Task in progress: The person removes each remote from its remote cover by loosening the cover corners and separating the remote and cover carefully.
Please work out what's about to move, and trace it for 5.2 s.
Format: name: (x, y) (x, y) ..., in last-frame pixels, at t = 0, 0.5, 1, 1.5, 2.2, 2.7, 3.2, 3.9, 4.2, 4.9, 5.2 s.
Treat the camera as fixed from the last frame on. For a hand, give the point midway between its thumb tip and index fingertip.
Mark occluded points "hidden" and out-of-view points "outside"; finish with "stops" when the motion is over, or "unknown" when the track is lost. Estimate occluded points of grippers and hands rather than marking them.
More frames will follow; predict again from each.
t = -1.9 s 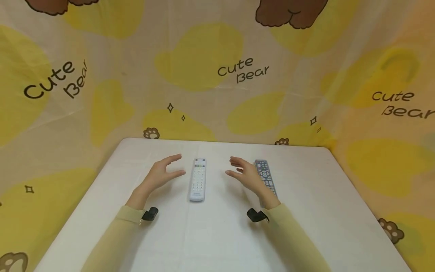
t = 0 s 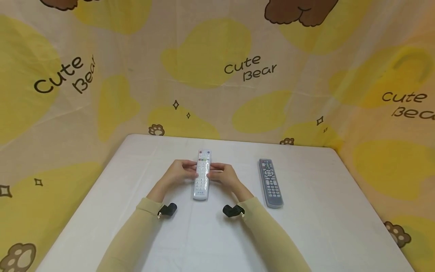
white remote control: (203, 175) (204, 165) (205, 161) (206, 159) (203, 164) (204, 169) (203, 175) (202, 181) stops
translucent silicone remote cover: (203, 175) (204, 165) (205, 161) (206, 159) (203, 165) (204, 171) (203, 177) (202, 182) stops
left hand: (195, 170) (196, 163) (197, 159) (197, 158) (194, 161) (196, 164) (196, 169) (195, 175) (195, 176) (195, 173) (195, 168)
right hand: (206, 170) (207, 164) (208, 160) (212, 161) (208, 160) (208, 165) (208, 170) (207, 177) (207, 178) (210, 171) (210, 167)

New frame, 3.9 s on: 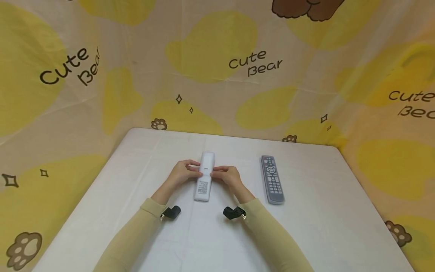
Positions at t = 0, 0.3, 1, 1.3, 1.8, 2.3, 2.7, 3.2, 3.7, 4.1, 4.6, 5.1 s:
left hand: (198, 170) (198, 171) (197, 168) (197, 164) (200, 160) (200, 157) (201, 152) stops
right hand: (210, 172) (209, 173) (212, 167) (213, 163) (211, 161) (211, 158) (211, 153) stops

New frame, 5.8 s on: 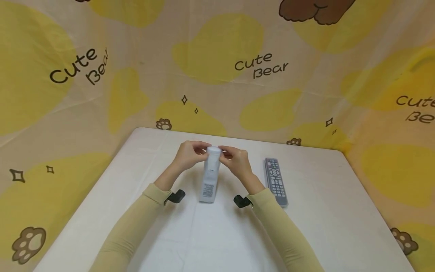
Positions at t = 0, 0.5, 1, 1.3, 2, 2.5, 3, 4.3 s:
white remote control: (211, 175) (213, 175) (215, 177) (215, 178) (214, 179) (214, 180) (212, 173) (215, 162)
translucent silicone remote cover: (211, 176) (213, 176) (215, 178) (215, 179) (214, 180) (214, 181) (212, 174) (215, 163)

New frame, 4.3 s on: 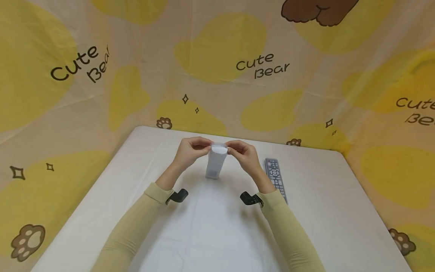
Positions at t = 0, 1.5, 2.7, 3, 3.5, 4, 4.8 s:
left hand: (209, 146) (207, 141) (206, 148) (205, 150) (205, 153) (204, 156) (204, 157)
right hand: (224, 148) (223, 144) (223, 149) (221, 153) (221, 156) stops

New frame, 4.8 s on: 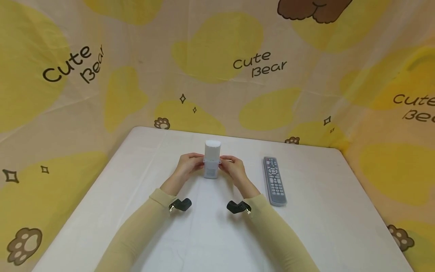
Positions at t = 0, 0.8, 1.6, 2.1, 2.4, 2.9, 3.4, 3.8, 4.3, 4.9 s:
right hand: (218, 159) (224, 147) (221, 141) (220, 144) (224, 144) (228, 144) stops

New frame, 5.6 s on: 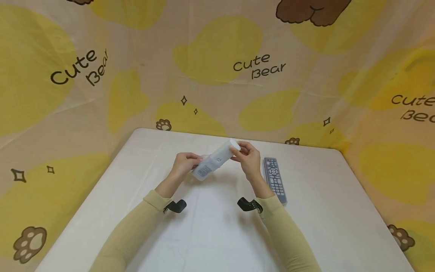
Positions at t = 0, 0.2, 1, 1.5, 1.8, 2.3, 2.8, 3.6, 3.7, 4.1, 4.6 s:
translucent silicone remote cover: (205, 167) (204, 167) (207, 168) (206, 163) (206, 160) (208, 156) (205, 155) (201, 154) stops
left hand: (198, 159) (197, 160) (202, 160) (200, 157) (201, 155) (204, 152) (201, 151) (189, 151) stops
right hand: (230, 146) (230, 147) (231, 144) (230, 144) (231, 145) (234, 151) (230, 156) (232, 154) (233, 154) (237, 153) (239, 154)

